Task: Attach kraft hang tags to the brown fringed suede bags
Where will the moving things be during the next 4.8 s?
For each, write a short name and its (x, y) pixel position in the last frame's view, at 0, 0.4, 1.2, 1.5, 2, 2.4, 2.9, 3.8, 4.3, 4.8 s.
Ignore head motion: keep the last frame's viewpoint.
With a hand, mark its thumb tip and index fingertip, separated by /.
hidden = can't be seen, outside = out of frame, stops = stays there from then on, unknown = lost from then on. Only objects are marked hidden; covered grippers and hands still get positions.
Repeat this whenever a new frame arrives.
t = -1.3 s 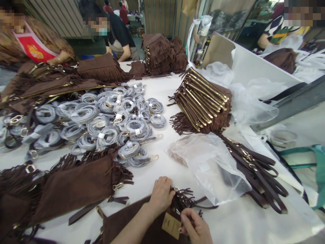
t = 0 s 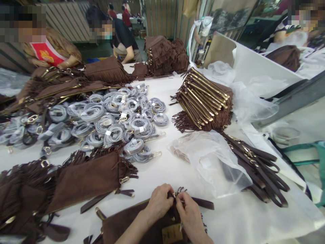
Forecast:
kraft hang tag with white string: (172, 234) (172, 234) (173, 234) (172, 235) (173, 236) (174, 235) (175, 234) (179, 222) (179, 215) (185, 207)
left hand: (169, 200)/(174, 197) (169, 202)/(174, 197) (170, 197)/(174, 200) (170, 195)/(173, 198) (169, 191)/(169, 195) (171, 194)/(172, 194) (173, 194)/(174, 200) (170, 195)/(173, 197) (169, 194)/(169, 196) (170, 197)/(168, 200)
right hand: (178, 198)/(177, 204) (176, 195)/(176, 203) (175, 197)/(172, 199) (176, 198)/(172, 200) (175, 197)/(172, 198) (175, 186)/(177, 192) (174, 185)/(175, 190) (178, 194)/(177, 197) (178, 213)/(178, 200) (183, 206)/(182, 209)

